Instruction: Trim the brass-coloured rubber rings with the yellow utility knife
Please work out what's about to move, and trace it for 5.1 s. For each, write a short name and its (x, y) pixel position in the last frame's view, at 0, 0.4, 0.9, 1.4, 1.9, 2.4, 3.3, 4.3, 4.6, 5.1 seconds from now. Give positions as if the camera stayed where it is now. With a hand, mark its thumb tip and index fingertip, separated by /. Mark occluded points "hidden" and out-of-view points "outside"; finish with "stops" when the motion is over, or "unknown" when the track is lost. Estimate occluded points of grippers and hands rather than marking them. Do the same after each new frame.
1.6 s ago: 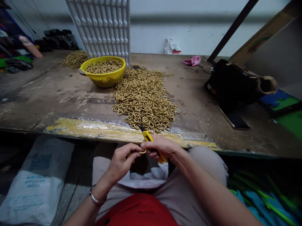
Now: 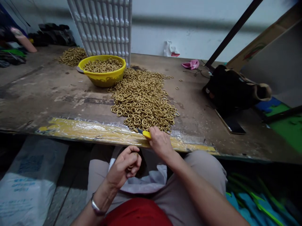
yellow utility knife: (147, 134) (154, 129) (157, 138) (146, 146) (155, 133) (148, 127) (151, 129) (144, 148) (144, 148) (162, 130)
handful of brass-coloured rings: (130, 168) (130, 164) (135, 157) (132, 158) (130, 160) (127, 162) hidden hidden hidden (136, 175)
brass-coloured rubber ring: hidden (150, 132) (145, 144) (140, 142) (149, 162) hidden hidden hidden hidden hidden
brass-coloured rubber ring: hidden hidden hidden hidden hidden hidden (146, 140) (137, 143) (137, 143) (150, 170)
left hand: (137, 155)/(137, 153) (138, 148)/(139, 149) (143, 142)/(144, 146) (141, 145)/(138, 153) (148, 164)/(147, 172) (132, 150)/(135, 149) (137, 137)/(137, 135) (138, 147)/(136, 150) (138, 147)/(137, 150) (149, 172)/(143, 176)
right hand: (152, 137)/(150, 134) (156, 132)/(153, 134) (145, 140)/(144, 144) (152, 148)/(144, 146) (159, 137)/(155, 137) (152, 130)/(150, 129) (148, 131)/(147, 134) (149, 147)/(143, 146) (149, 148)/(143, 146) (162, 134)/(157, 132)

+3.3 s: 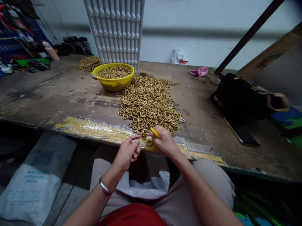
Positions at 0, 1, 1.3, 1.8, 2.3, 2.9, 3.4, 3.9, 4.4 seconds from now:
yellow utility knife: (155, 132) (147, 151) (147, 151) (166, 135) (152, 145) (155, 143) (145, 154) (146, 154) (156, 141)
handful of brass-coloured rings: hidden hidden hidden (138, 174) (128, 165) (135, 156) (130, 154) (130, 155) hidden
brass-coloured rubber ring: (149, 143) (140, 145) (140, 145) (152, 171) hidden hidden hidden hidden hidden
brass-coloured rubber ring: hidden hidden hidden hidden hidden (144, 151) (140, 149) (140, 149) (149, 181)
left hand: (141, 139)/(141, 137) (141, 148)/(140, 152) (141, 148)/(140, 152) (150, 173)/(144, 177) (134, 155)/(138, 154) (145, 155)/(143, 156) (139, 153)/(138, 155) (140, 153)/(139, 156) (147, 176)/(142, 185)
right hand: (152, 135)/(151, 137) (152, 151)/(146, 148) (152, 151)/(146, 149) (165, 138)/(161, 137) (152, 148)/(152, 150) (144, 146)/(150, 153) (150, 155)/(148, 156) (150, 154)/(147, 153) (161, 146)/(157, 145)

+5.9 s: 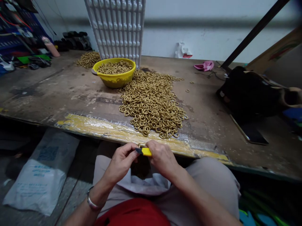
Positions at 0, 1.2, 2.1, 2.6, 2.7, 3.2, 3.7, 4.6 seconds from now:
yellow utility knife: (146, 152) (151, 136) (148, 137) (149, 132) (151, 134) (152, 143) (145, 150) (147, 134)
handful of brass-coloured rings: hidden hidden hidden (128, 156) (128, 154) (131, 163) (129, 162) (126, 160)
brass-coloured rubber ring: (140, 146) (140, 142) (139, 154) hidden hidden hidden hidden hidden
brass-coloured rubber ring: hidden hidden hidden hidden hidden (141, 146) (139, 145) (131, 154)
left hand: (139, 151)/(139, 154) (139, 145)/(141, 146) (139, 155)/(134, 163) (133, 146)/(135, 146) (132, 142)/(135, 141) (140, 148)/(140, 152) (138, 150)/(137, 154) (130, 150)/(131, 154)
right hand: (150, 151)/(147, 151) (139, 140)/(141, 142) (153, 140)/(149, 139) (149, 134)/(149, 136) (147, 136)/(148, 139) (143, 144)/(144, 149) (151, 150)/(145, 148) (153, 136)/(149, 135)

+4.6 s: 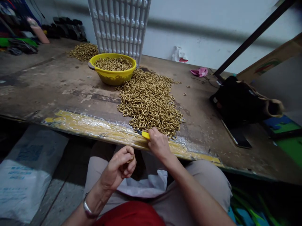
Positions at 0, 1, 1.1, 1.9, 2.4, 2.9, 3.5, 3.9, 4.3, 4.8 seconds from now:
yellow utility knife: (146, 136) (164, 140) (163, 140) (158, 144) (145, 152) (161, 142) (162, 145) (159, 148) (146, 154) (145, 154)
handful of brass-coloured rings: (126, 164) (137, 154) (139, 156) (134, 168) hidden hidden (133, 168) (135, 166) hidden hidden
brass-coloured rubber ring: hidden (149, 148) (151, 151) (147, 154) (142, 147) (144, 153) (144, 152) (143, 152) (141, 149) (141, 149)
left hand: (131, 154)/(132, 157) (149, 153)/(147, 146) (150, 156)/(150, 151) (147, 154)/(142, 156) (142, 151)/(138, 152) (141, 155)/(138, 157) (141, 154)/(140, 150) (142, 153)/(143, 160) (139, 153)/(139, 157) (140, 158)/(141, 165)
right hand: (153, 139)/(149, 137) (152, 144)/(158, 150) (152, 144)/(158, 149) (148, 147)/(147, 152) (150, 153)/(145, 151) (152, 142)/(153, 148) (148, 149)/(148, 149) (147, 151)/(146, 153) (149, 156)/(143, 152) (151, 151)/(147, 150)

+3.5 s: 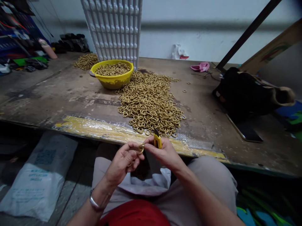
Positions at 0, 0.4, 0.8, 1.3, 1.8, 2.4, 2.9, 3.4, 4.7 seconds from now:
yellow utility knife: (158, 141) (155, 144) (145, 151) (145, 151) (144, 136) (152, 142) (152, 146) (144, 151) (150, 141)
handful of brass-coloured rings: (131, 164) (132, 162) hidden hidden hidden (130, 158) (133, 164) (129, 151) (132, 161)
brass-coloured rubber ring: (141, 149) (140, 148) (139, 146) (138, 147) (135, 151) hidden hidden hidden hidden
left hand: (137, 151)/(138, 148) (139, 150)/(140, 156) (136, 150)/(138, 154) (137, 154)/(138, 161) (133, 146)/(133, 157) (134, 144)/(138, 149) (141, 149)/(141, 155) (138, 149)/(137, 151) (138, 148)/(139, 146)
right hand: (144, 146)/(145, 146) (143, 147)/(142, 150) (148, 153)/(142, 150) (150, 149)/(146, 148) (150, 139)/(148, 137) (144, 144)/(150, 150) (144, 147)/(145, 152) (150, 152)/(144, 150) (141, 142)/(144, 149)

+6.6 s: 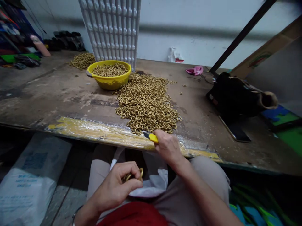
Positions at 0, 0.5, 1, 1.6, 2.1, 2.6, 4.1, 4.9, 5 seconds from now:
yellow utility knife: (153, 137) (140, 133) (148, 138) (139, 151) (147, 132) (139, 135) (146, 142) (140, 157) (141, 158)
brass-coloured rubber ring: hidden hidden (136, 148) (131, 145) (141, 160) hidden hidden hidden hidden
brass-coloured rubber ring: hidden hidden hidden hidden hidden hidden (135, 147) (134, 152) (135, 153)
left hand: (141, 179)/(136, 184) (135, 160)/(134, 163) (134, 145)/(133, 149) (131, 149)/(131, 154) (141, 166)/(134, 175) (128, 148)/(130, 151) (134, 147)/(134, 150) (135, 158)/(134, 162) (135, 159)/(134, 164)
right hand: (156, 141)/(152, 139) (143, 137)/(140, 136) (137, 145)/(143, 150) (143, 151)/(139, 150) (150, 135)/(146, 134) (144, 138)/(142, 138) (136, 145)/(136, 150) (145, 157)/(141, 155) (145, 157)/(142, 156)

